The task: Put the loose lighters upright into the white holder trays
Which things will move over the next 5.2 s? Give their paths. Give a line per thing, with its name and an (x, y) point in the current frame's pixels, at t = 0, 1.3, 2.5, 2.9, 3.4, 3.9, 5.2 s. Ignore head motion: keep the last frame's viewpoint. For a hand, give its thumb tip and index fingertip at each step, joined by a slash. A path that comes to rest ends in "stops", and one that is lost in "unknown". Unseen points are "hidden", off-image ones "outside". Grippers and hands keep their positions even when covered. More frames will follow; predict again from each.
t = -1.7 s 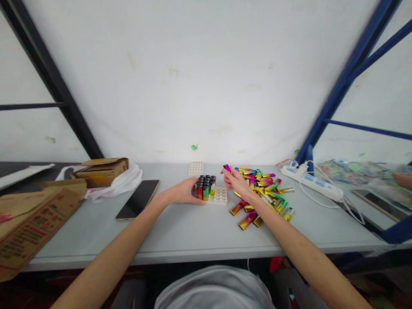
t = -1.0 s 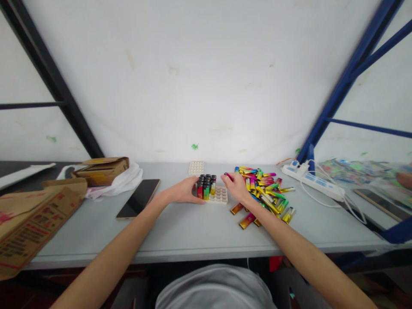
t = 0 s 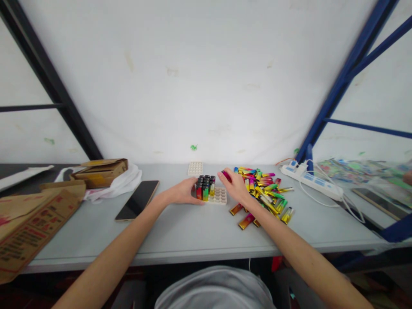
magenta and gold lighter: (228, 177) (213, 189) stops
blue and gold lighter: (236, 171) (236, 171) (236, 171) (230, 180) (224, 174) (227, 179) (221, 182)
right hand: (219, 174)/(223, 181) (212, 187)/(211, 184) (235, 179)/(235, 176) (227, 181)/(229, 177) (221, 174)/(218, 172) (224, 168)/(229, 184) (217, 176)/(217, 178)

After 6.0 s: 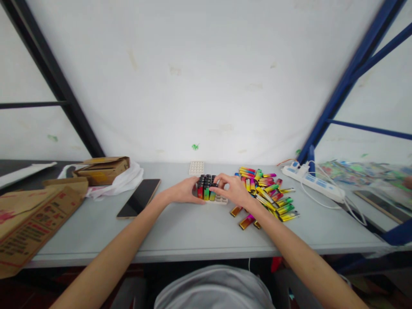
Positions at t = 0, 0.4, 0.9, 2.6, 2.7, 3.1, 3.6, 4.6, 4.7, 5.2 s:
right hand: (210, 189)/(214, 186) (210, 191)/(213, 187) (210, 191)/(213, 186) (225, 180)/(224, 178) (223, 174)/(223, 174) (224, 168)/(222, 173) (221, 175)/(227, 185) (219, 177)/(219, 180) (218, 178)/(220, 182) (218, 182)/(221, 184)

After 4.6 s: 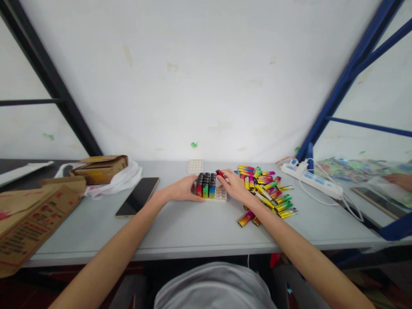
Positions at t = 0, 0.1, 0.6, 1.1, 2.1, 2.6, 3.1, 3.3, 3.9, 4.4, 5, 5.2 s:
blue and gold lighter: hidden hidden hidden hidden (230, 176) (230, 171) (232, 172) (233, 174) (232, 176) (228, 175) (219, 182) (218, 183)
right hand: (218, 175)/(218, 178) (217, 176)/(219, 180) (217, 180)/(220, 181) (228, 180)/(228, 179) (236, 180)/(229, 174) (228, 168)/(229, 166) (231, 162)/(231, 178) (231, 164)/(234, 179) (230, 168)/(233, 180) (226, 168)/(222, 170) (219, 178)/(220, 175) (218, 180)/(218, 177)

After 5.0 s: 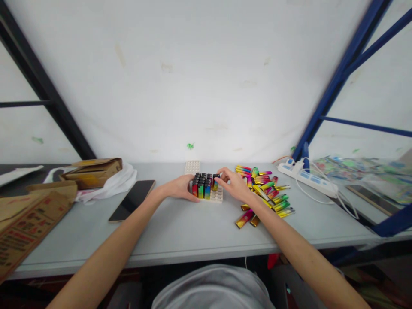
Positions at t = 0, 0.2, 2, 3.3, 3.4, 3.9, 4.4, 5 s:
red and gold lighter: hidden hidden (242, 172) (229, 173) (229, 173) (231, 174) (230, 176) (217, 185)
right hand: (215, 179)/(216, 176) (214, 182)/(215, 178) (241, 175)/(240, 172) (224, 167)/(228, 176) (224, 167)/(228, 177) (225, 172)/(230, 180) (223, 173)/(228, 181) (216, 180)/(215, 178)

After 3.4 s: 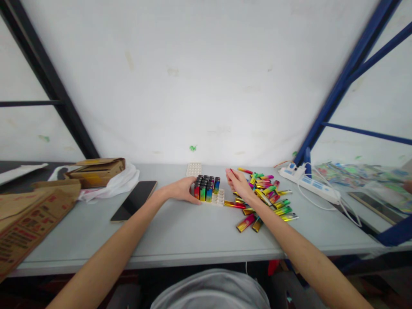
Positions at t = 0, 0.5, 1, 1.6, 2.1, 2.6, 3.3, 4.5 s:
red and gold lighter: (230, 176) (233, 177) (232, 179) (218, 188) stops
red and gold lighter: (235, 205) (235, 205) (235, 205) (235, 205) (235, 205) (234, 205) (235, 183) (235, 178)
right hand: (226, 170)/(230, 180) (227, 175)/(231, 183) (225, 176)/(230, 184) (218, 183)/(217, 181) (216, 186)/(216, 182) (231, 207)/(232, 201) (229, 179)/(229, 179) (234, 167)/(232, 173)

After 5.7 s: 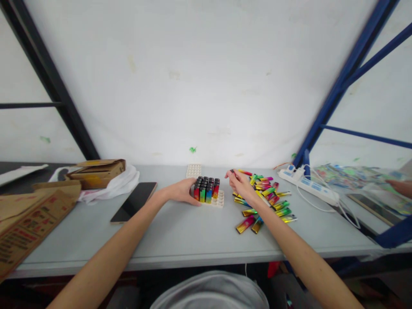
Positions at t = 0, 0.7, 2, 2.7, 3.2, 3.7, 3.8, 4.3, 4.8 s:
red and gold lighter: (233, 175) (232, 181) (226, 183) (217, 193) stops
red and gold lighter: hidden hidden hidden hidden hidden (239, 183) (237, 185) (228, 178) (231, 179)
right hand: (228, 171)/(227, 179) (230, 173)/(233, 186) (225, 175)/(221, 181) (216, 190)/(219, 186) (234, 176)/(234, 177) (232, 185)/(238, 184) (230, 187)/(236, 183) (224, 178)/(224, 177) (222, 177)/(226, 187)

